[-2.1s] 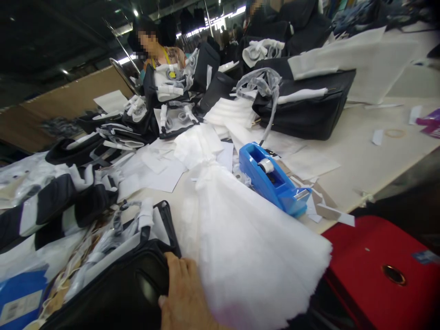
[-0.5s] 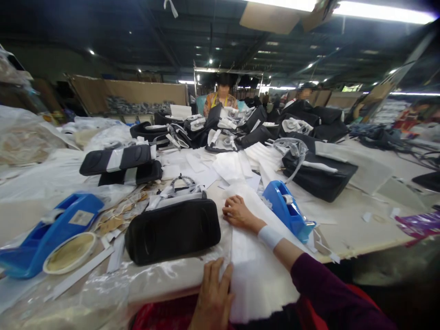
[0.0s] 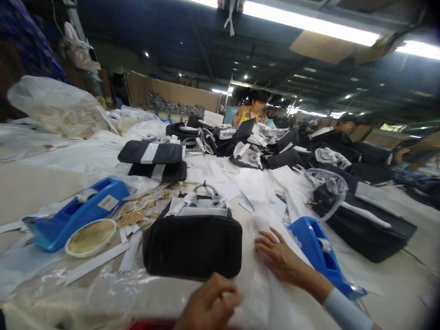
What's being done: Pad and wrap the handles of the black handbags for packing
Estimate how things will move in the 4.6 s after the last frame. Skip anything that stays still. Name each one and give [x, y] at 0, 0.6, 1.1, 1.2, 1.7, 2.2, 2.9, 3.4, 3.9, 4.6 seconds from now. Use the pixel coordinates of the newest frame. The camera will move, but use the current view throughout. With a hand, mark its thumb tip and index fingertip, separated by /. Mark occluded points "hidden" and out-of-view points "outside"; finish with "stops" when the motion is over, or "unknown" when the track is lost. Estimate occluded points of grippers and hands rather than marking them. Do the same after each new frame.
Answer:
right hand: [272, 262]/[254, 253] [227, 213]/[223, 207] [221, 205]/[222, 206] [221, 204]/[222, 206] [230, 214]/[230, 212] [225, 219]/[227, 222] [202, 230]/[210, 216] [204, 223]/[210, 220] [204, 220]/[208, 223] [189, 234]/[191, 228]

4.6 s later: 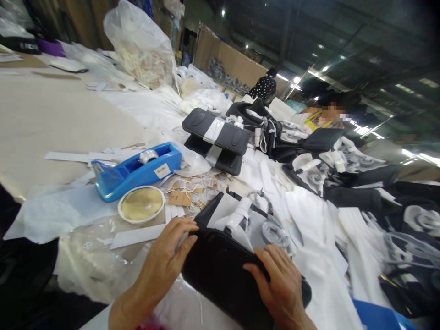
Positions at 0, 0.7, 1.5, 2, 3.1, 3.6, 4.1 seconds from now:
black handbag with wrapped handles: [241, 261] [239, 265] [233, 261] [241, 266] [246, 287] [252, 296] [245, 289]
left hand: [192, 237]/[197, 231] [195, 237]/[202, 232] [191, 245]/[194, 235] [195, 230]/[204, 232] unknown
right hand: [249, 262]/[252, 255] [237, 263]/[249, 251] [222, 258]/[218, 245] [233, 264]/[231, 264] [225, 302]/[232, 295] [238, 321]/[228, 317] [237, 302]/[236, 308]

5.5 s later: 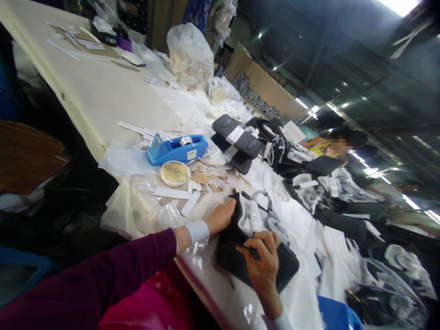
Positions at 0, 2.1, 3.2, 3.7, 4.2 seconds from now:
black handbag with wrapped handles: [254, 247] [257, 256] [242, 237] [244, 237] [246, 238]
left hand: [230, 214]/[236, 210] [233, 236]/[235, 210] [231, 222]/[227, 199] unknown
right hand: [241, 243]/[246, 248] [251, 242]/[251, 243] [312, 297]/[319, 292] [298, 305]/[295, 284] [292, 290]/[291, 281]

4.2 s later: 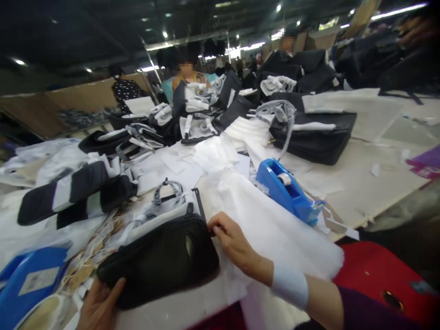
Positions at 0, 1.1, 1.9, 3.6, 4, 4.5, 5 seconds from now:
black handbag with wrapped handles: [159, 257] [150, 266] [152, 263] [151, 260] [155, 258] [164, 259] [159, 259]
left hand: [125, 280]/[122, 266] [116, 270]/[126, 253] [118, 261]/[119, 259] [116, 257]/[116, 237] [124, 252]/[119, 237] [134, 253]/[134, 237] [160, 251]/[172, 234]
right hand: [215, 232]/[206, 230] [184, 252]/[178, 233] [185, 238]/[196, 210] [175, 225]/[193, 192] [178, 225]/[190, 193] [184, 226]/[187, 198] [167, 237]/[152, 223]

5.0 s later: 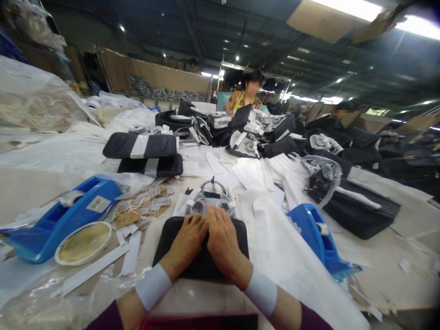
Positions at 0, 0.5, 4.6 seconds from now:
left hand: [201, 232]/[213, 223] [198, 205]/[191, 197] unknown
right hand: [217, 224]/[210, 206] [205, 224]/[201, 220] unknown

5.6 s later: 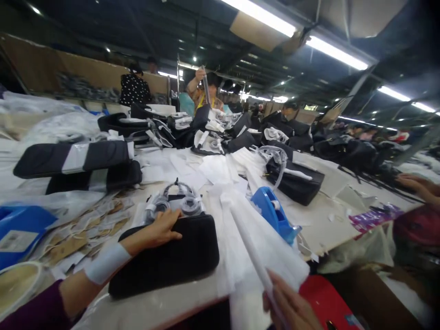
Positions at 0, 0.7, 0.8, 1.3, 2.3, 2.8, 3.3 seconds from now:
white foam padding tube: [257, 262] [229, 214] [229, 214] [226, 216] hidden hidden hidden
left hand: [179, 235]/[181, 224] [175, 236]/[186, 223] [175, 236]/[185, 223] [173, 235]/[184, 224] [175, 237]/[184, 226] [178, 235]/[181, 224] [179, 225]/[179, 223]
right hand: [268, 269]/[258, 257] [243, 218]/[241, 216] [243, 218]/[241, 215] [239, 210]/[233, 211] [200, 226]/[197, 224] [201, 223]/[200, 218] [201, 221]/[203, 210]

